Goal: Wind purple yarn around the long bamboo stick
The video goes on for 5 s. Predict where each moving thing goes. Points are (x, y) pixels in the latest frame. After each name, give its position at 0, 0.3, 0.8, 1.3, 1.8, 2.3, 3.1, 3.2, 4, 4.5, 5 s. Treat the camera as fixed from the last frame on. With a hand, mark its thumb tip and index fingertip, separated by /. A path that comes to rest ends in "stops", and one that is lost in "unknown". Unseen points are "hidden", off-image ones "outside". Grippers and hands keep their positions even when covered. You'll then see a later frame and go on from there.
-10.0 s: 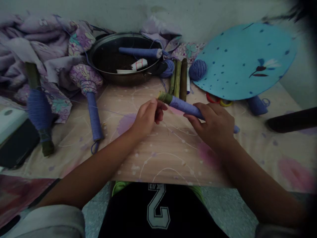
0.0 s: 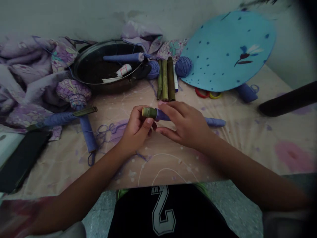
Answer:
long bamboo stick wrapped in purple yarn: (182, 118) (183, 119) (182, 123) (183, 122) (186, 120) (199, 123) (191, 128) (190, 128) (182, 130) (182, 128) (188, 125)
left hand: (153, 118)/(151, 112) (155, 122)/(153, 116) (160, 127)/(156, 138) (158, 125)/(158, 137) (161, 128)/(158, 136) (154, 130)/(152, 131) (160, 134)/(154, 139) (161, 134)/(154, 139) (161, 132)/(152, 131) (159, 129)/(154, 129) (159, 126)/(156, 132)
right hand: (158, 131)/(160, 105) (160, 126)/(159, 108) (160, 130)/(154, 114) (161, 127)/(159, 113) (162, 124)/(167, 111) (163, 127)/(167, 120) (163, 147)/(164, 134) (163, 147)/(163, 134) (168, 138)/(163, 132) (165, 136)/(162, 126) (163, 128)/(171, 120)

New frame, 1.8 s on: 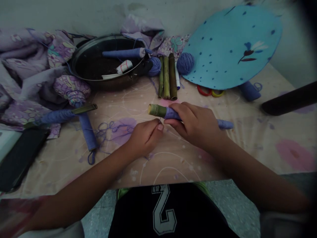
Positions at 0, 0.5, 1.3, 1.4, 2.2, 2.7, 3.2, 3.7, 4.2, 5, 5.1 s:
long bamboo stick wrapped in purple yarn: (189, 118) (202, 122) (194, 127) (193, 127) (184, 129) (184, 126) (190, 123) (200, 130) (204, 130) (195, 131) (191, 133)
left hand: (163, 126)/(160, 135) (156, 128)/(153, 129) (162, 132)/(156, 137) (163, 132)/(156, 137) (164, 130)/(154, 130) (162, 128)/(155, 127) (161, 124)/(158, 131) (159, 131)/(157, 132) (159, 132)/(156, 132) (162, 136)/(158, 139) (162, 134)/(157, 138)
right hand: (165, 122)/(169, 109) (165, 125)/(169, 118) (166, 146)/(165, 132) (165, 146)/(165, 133) (170, 137)/(164, 131) (167, 135)/(164, 124) (165, 127)/(173, 118) (166, 128)/(174, 125) (169, 136)/(173, 133) (167, 148)/(174, 141) (167, 148)/(173, 140)

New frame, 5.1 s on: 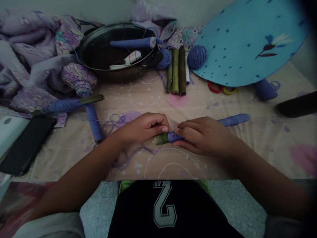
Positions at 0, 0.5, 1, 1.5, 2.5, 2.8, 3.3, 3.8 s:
long bamboo stick wrapped in purple yarn: (201, 129) (199, 126) (200, 126) (201, 121) (211, 131) (203, 132) (195, 132) (197, 129)
loose purple yarn strand: (116, 122) (120, 120) (121, 120) (121, 121) (122, 120) (121, 122) (122, 122) (127, 122)
left hand: (170, 129)/(164, 133) (171, 121)/(163, 126) (171, 122)/(164, 128) (168, 120)/(166, 125) (165, 130)/(162, 132) (168, 131)/(162, 134) (170, 125)/(163, 130) (172, 122)/(166, 127)
right hand: (175, 143)/(181, 136) (175, 136)/(182, 131) (177, 136)/(180, 132) (177, 125)/(181, 119) (173, 136)/(178, 133) (173, 143)/(178, 138) (172, 143)/(178, 136) (176, 136)/(181, 135)

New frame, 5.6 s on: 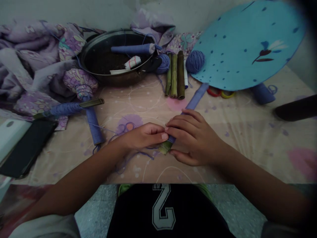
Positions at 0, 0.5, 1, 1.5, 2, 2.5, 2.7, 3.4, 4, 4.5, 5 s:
long bamboo stick wrapped in purple yarn: (185, 117) (190, 119) (193, 122) (195, 124) (201, 122) (202, 124) (205, 128) (223, 137) (220, 134) (215, 134) (209, 134)
left hand: (172, 137)/(161, 143) (172, 144)/(165, 147) (170, 149)/(157, 149) (174, 134)/(168, 135) (176, 130)/(164, 132) (170, 126)/(168, 124) (168, 128)/(169, 127) (167, 135)/(166, 134) (168, 142)/(166, 142) (168, 143)/(165, 144) (169, 143)/(165, 146)
right hand: (171, 151)/(167, 133) (171, 153)/(168, 138) (171, 162)/(171, 144) (178, 145)/(177, 129) (174, 125)/(178, 117) (177, 123)/(177, 112) (178, 124)/(178, 111) (178, 135)/(179, 133) (180, 144)/(179, 139) (177, 148)/(177, 142) (177, 151)/(174, 142)

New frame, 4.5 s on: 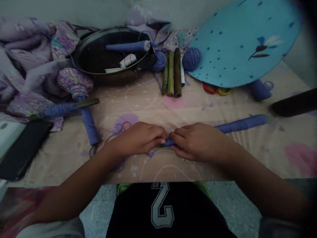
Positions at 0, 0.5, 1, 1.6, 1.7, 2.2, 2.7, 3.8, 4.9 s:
long bamboo stick wrapped in purple yarn: (212, 132) (205, 131) (198, 133) (193, 131) (193, 130) (206, 133) (209, 138) (219, 140) (193, 135)
left hand: (165, 142)/(163, 143) (165, 142)/(161, 145) (166, 140)/(163, 143) (163, 127)/(161, 132) (163, 128)/(161, 131) (163, 129)/(162, 132) (159, 130)/(158, 129) (161, 134)/(159, 136) (161, 135)/(160, 137)
right hand: (174, 146)/(174, 141) (173, 149)/(171, 141) (173, 152)/(169, 141) (173, 141)/(172, 129) (174, 139)/(172, 126) (175, 126)/(176, 121) (174, 128)/(177, 128) (172, 141)/(176, 139) (169, 147)/(168, 139)

